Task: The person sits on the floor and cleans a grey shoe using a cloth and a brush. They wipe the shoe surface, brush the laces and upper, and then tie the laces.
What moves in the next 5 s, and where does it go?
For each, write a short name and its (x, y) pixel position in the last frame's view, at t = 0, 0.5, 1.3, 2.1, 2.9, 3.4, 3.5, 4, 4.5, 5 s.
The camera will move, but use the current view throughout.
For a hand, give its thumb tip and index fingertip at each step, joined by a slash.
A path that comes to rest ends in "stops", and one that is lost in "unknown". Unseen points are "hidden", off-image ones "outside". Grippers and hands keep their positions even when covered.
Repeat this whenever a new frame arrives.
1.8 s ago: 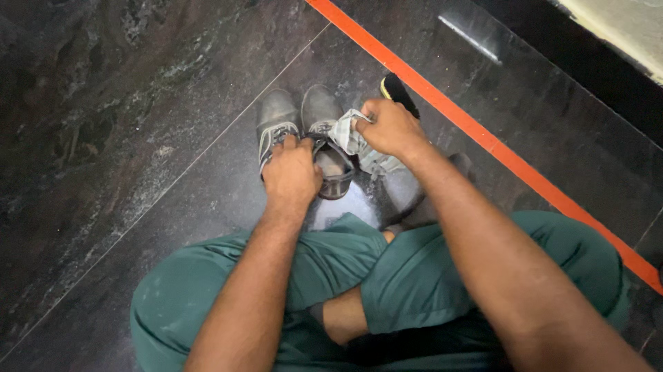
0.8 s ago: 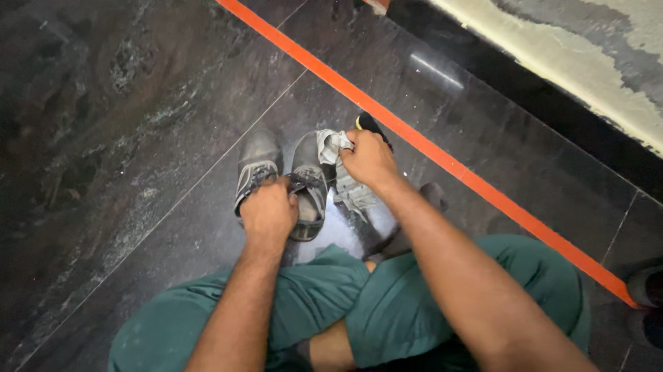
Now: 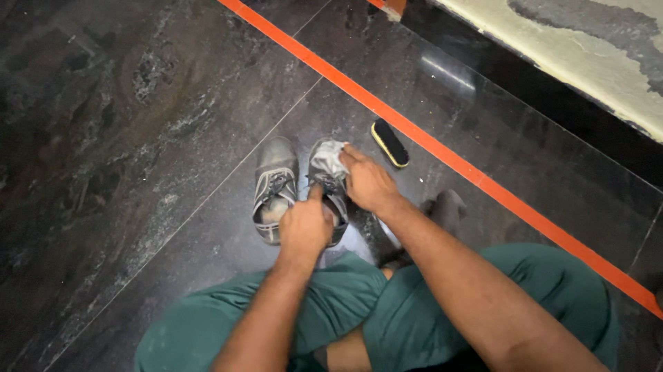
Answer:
grey lace-up shoe: (329, 193) (326, 195) (332, 199) (335, 200) (335, 203) (333, 207) (334, 204) (329, 200) stops
light grey cloth: (330, 158) (328, 158) (334, 154) (342, 157) (343, 152) (321, 182) (322, 180) (340, 167) (329, 169) (333, 167)
left hand: (324, 211)/(316, 193) (318, 218)/(320, 198) (320, 218)/(327, 201) (324, 219)/(326, 214) (321, 220)/(328, 210) (319, 216)/(325, 207) (317, 219)/(325, 205) (314, 218)/(322, 204) (314, 218)/(323, 204) (311, 216)/(318, 202)
right hand: (353, 174)/(342, 153) (349, 178)/(327, 154) (357, 166)/(333, 150) (363, 169)/(338, 154) (353, 171)/(351, 139) (343, 191)/(323, 180) (352, 182)/(327, 167) (344, 167)/(337, 149) (333, 179)/(332, 162) (344, 174)/(333, 166)

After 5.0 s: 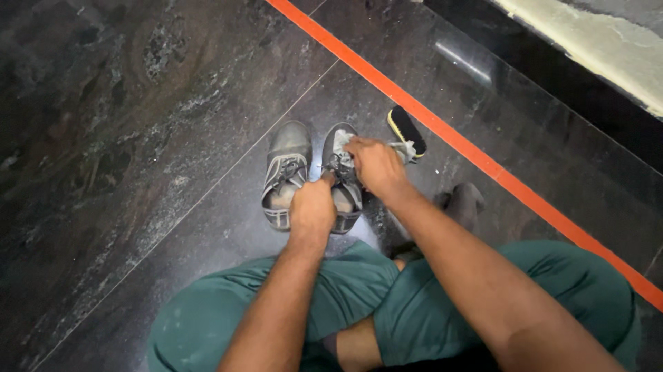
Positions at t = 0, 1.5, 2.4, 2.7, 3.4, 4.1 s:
light grey cloth: (347, 146) (343, 135) (344, 142) (331, 135) (319, 148) (355, 119)
left hand: (322, 196)/(330, 182) (324, 184)/(328, 159) (324, 183)/(328, 160) (324, 185)/(329, 164) (326, 185)/(327, 182) (325, 181)/(325, 173)
right hand: (358, 154)/(348, 145) (354, 144)/(341, 130) (357, 143)/(339, 138) (343, 139)/(326, 133) (327, 151)/(310, 150) (328, 144)/(314, 145)

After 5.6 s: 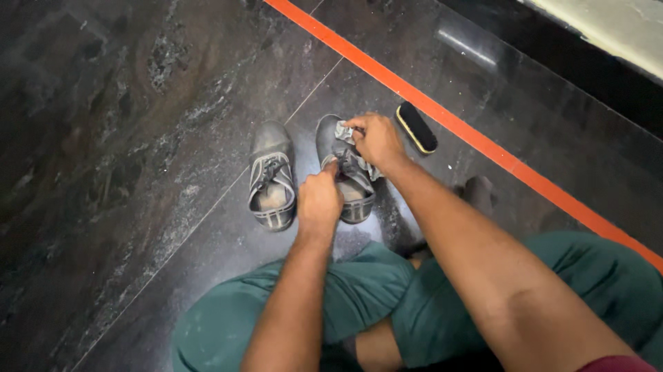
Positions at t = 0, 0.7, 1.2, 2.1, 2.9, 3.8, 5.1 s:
grey lace-up shoe: (344, 168) (344, 167) (343, 167) (340, 159) (347, 153) (337, 149) (343, 155)
light grey cloth: (350, 137) (375, 182) (367, 170) (373, 202) (383, 206) (367, 189) (329, 109)
left hand: (328, 183)/(333, 163) (327, 175)/(332, 164) (327, 174)/(329, 163) (342, 177)/(329, 155) (369, 186)/(354, 178) (346, 180)/(341, 175) (347, 180)/(335, 161)
right hand: (352, 135)/(343, 124) (366, 163)/(359, 156) (364, 158)/(357, 152) (364, 185)/(365, 170) (375, 182)/(368, 169) (361, 170)/(355, 157) (333, 111)/(326, 102)

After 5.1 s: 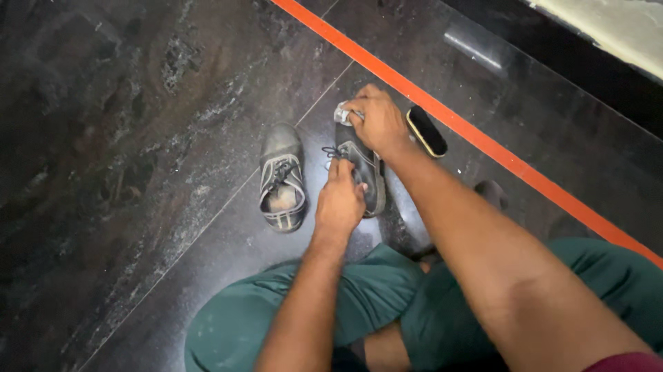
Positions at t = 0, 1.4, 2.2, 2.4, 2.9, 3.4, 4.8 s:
grey lace-up shoe: (359, 160) (364, 165) (370, 170) (375, 165) (374, 170) (379, 166) (361, 152)
light grey cloth: (346, 114) (352, 136) (355, 141) (373, 126) (359, 137) (361, 128) (365, 176)
left hand: (363, 186)/(351, 167) (367, 189)/(352, 170) (372, 190)/(353, 165) (374, 190)/(358, 169) (374, 191)/(356, 166) (373, 191)/(368, 156) (361, 188)/(336, 155)
right hand: (350, 116)/(343, 107) (365, 145)/(360, 138) (365, 144)/(358, 142) (382, 128)/(374, 120) (366, 144)/(364, 139) (369, 132)/(365, 122) (378, 185)/(368, 176)

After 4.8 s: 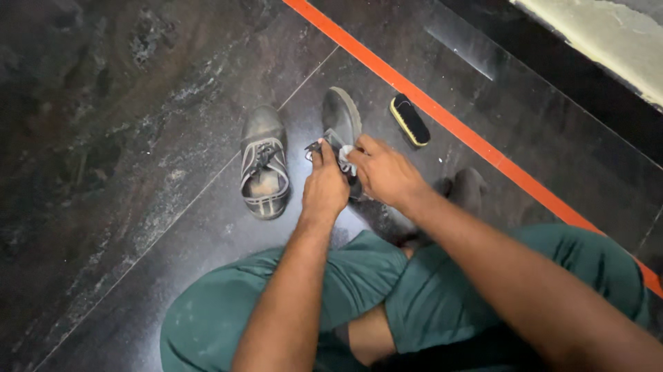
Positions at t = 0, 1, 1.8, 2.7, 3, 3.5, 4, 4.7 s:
grey lace-up shoe: (343, 136) (346, 137) (351, 148) (366, 135) (362, 141) (348, 125) (344, 118) (341, 116)
light grey cloth: (347, 158) (358, 163) (350, 135) (371, 106) (368, 120) (366, 135) (368, 127) (362, 128)
left hand: (342, 172)/(318, 139) (341, 163)/(331, 136) (327, 136)/(321, 140) (353, 131)/(351, 129) (350, 132)/(350, 121) (347, 130)/(346, 119) (344, 131)/(345, 123) (345, 126)/(343, 117)
right hand: (360, 166)/(350, 158) (372, 167)/(362, 155) (368, 183)/(353, 125) (385, 121)/(375, 101) (388, 130)/(372, 109) (372, 144)/(370, 123) (366, 149)/(373, 112) (374, 140)/(364, 125)

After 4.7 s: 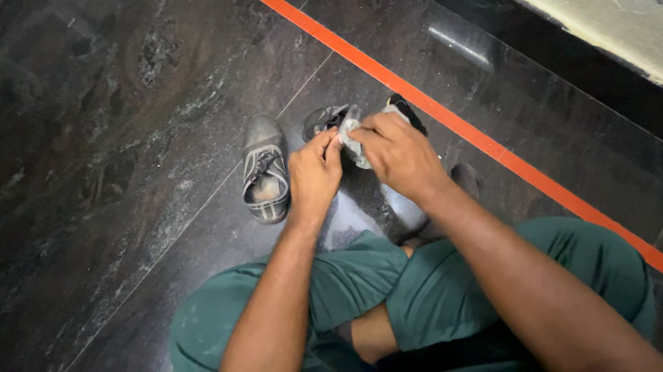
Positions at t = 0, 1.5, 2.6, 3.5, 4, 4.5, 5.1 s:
grey lace-up shoe: (334, 126) (357, 173) (359, 195) (360, 187) (355, 182) stops
light grey cloth: (354, 136) (374, 118) (359, 140) (366, 158) (358, 162) (348, 143) (343, 135)
left hand: (338, 136)/(336, 127) (360, 160)/(351, 140) (361, 196)/(349, 150) (354, 186)/(349, 166) (348, 177)/(342, 162) (348, 173)/(339, 160) (346, 173)/(335, 157)
right hand: (366, 148)/(355, 134) (386, 136)/(369, 112) (369, 144)/(360, 133) (375, 167)/(368, 149) (375, 177)/(358, 160) (363, 149)/(348, 139) (354, 139)/(341, 127)

